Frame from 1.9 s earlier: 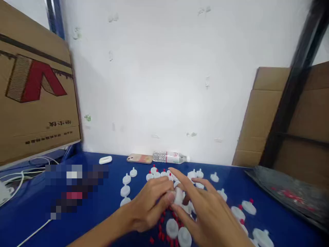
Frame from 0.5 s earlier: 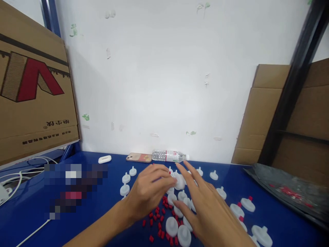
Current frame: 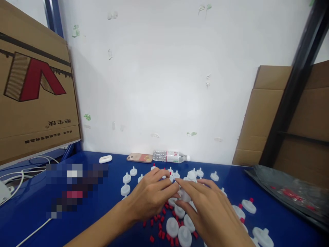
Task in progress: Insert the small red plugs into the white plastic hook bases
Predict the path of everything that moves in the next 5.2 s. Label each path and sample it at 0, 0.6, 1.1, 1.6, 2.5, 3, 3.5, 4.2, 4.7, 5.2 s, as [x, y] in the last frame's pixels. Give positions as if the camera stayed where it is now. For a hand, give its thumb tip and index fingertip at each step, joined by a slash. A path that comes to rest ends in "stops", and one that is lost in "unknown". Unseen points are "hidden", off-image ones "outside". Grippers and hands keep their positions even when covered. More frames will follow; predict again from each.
white plastic hook base: [184, 195] [182, 192] [180, 193] [181, 193] [184, 189] [219, 190] [192, 200] [156, 165] [148, 174] hidden
left hand: [174, 189]/[175, 194] [176, 175]/[165, 196] [175, 187]/[168, 200] [176, 178]/[159, 193] [181, 174]/[166, 189] [160, 177]/[151, 182] [167, 186]/[163, 193] [147, 165]/[154, 166] [139, 173]/[148, 172] [155, 171]/[158, 173]
right hand: [184, 195]/[174, 184] [183, 188]/[174, 177] [183, 189]/[174, 177] [186, 193]/[175, 180] [187, 188]/[178, 175] [214, 193]/[212, 171] [189, 212]/[184, 175] [192, 195]/[185, 165] [193, 193]/[184, 169] [198, 190]/[186, 179]

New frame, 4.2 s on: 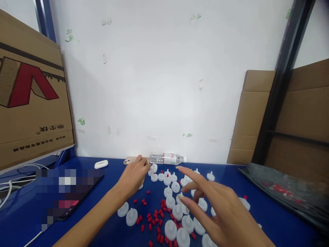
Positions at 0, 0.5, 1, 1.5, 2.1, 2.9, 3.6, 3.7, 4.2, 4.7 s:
white plastic hook base: [153, 168] [145, 178] hidden hidden hidden [142, 177] stops
white plastic hook base: [154, 177] [154, 177] [154, 177] [155, 181] [182, 187] [180, 197] [174, 187] [175, 187] [205, 177] [192, 184]
left hand: [144, 168]/[151, 169] [136, 177]/[145, 176] [152, 174]/[155, 176] [151, 179]/[158, 174] [175, 189]/[178, 185] [174, 187]/[166, 203] [173, 176]/[161, 196] [173, 177]/[165, 198] [153, 165]/[151, 183] [158, 193]/[158, 197]
right hand: [187, 196]/[180, 167] [189, 194]/[180, 171] [193, 191]/[182, 181] [192, 194]/[182, 188] [182, 197]/[177, 175] [183, 202]/[176, 190] [195, 195]/[170, 185] [192, 194]/[173, 181] [208, 183]/[199, 168] [194, 190]/[184, 176]

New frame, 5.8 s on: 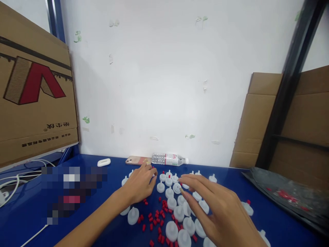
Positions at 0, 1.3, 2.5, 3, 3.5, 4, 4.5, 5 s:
white plastic hook base: [154, 173] [187, 196] hidden [209, 174] [184, 193] [154, 177] hidden hidden
left hand: [156, 176]/[157, 177] [181, 187]/[176, 189] [155, 163]/[147, 175] [159, 192]/[161, 196] [176, 190]/[176, 204] [152, 177]/[152, 178] [160, 179]/[164, 170] [161, 180]/[161, 179]
right hand: [189, 193]/[179, 181] [186, 201]/[180, 181] unknown

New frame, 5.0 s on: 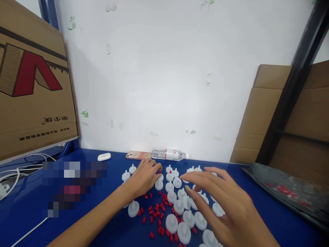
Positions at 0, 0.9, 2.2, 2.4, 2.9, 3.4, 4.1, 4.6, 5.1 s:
white plastic hook base: [160, 177] [194, 195] [190, 197] [171, 180] [142, 185] hidden hidden [137, 185] [137, 185]
white plastic hook base: [170, 177] [170, 177] [170, 177] [170, 177] [170, 177] [170, 177] [163, 182] [190, 185] [188, 194]
left hand: [161, 175]/[161, 173] [186, 194]/[179, 203] [180, 191]/[181, 201] [171, 174]/[171, 177] [143, 175]/[142, 179] [166, 176]/[168, 169] [164, 176]/[165, 180] [179, 187]/[184, 188] [179, 190]/[175, 201]
right hand: [196, 192]/[185, 181] [186, 197]/[183, 189] [181, 211]/[179, 186] [184, 197]/[180, 183] [187, 194]/[179, 189] [187, 193]/[179, 190] [188, 194]/[180, 190] [187, 193]/[184, 172] [187, 197]/[180, 185]

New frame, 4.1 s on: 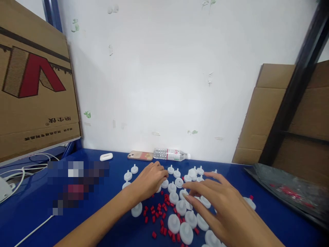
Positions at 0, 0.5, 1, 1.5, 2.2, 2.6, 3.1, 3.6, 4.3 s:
white plastic hook base: [165, 183] [192, 185] [191, 194] [202, 180] [169, 187] [157, 199] [153, 203] [154, 175] [141, 166]
left hand: [166, 177]/[167, 180] [181, 187]/[186, 188] [182, 190]/[178, 201] [169, 188]/[165, 191] [169, 179]/[160, 191] [159, 184]/[151, 194] [157, 187]/[149, 196] [151, 167]/[147, 176] [141, 167]/[139, 165]
right hand: [190, 194]/[183, 190] [190, 194]/[186, 173] [190, 197]/[182, 185] [200, 183]/[193, 169] [187, 198]/[182, 172] [188, 196]/[181, 178] [188, 198]/[180, 180] [189, 197]/[180, 179] [189, 195]/[179, 183]

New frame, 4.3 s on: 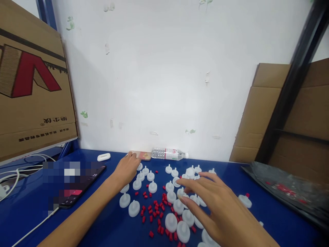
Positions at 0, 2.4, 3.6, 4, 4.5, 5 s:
left hand: [139, 167]/[137, 165] [128, 152]/[126, 152] [130, 151]/[129, 150] [131, 152]/[130, 152] stops
right hand: [185, 194]/[176, 182] [222, 162]/[237, 180] [214, 169]/[220, 171] [212, 172]/[218, 173] stops

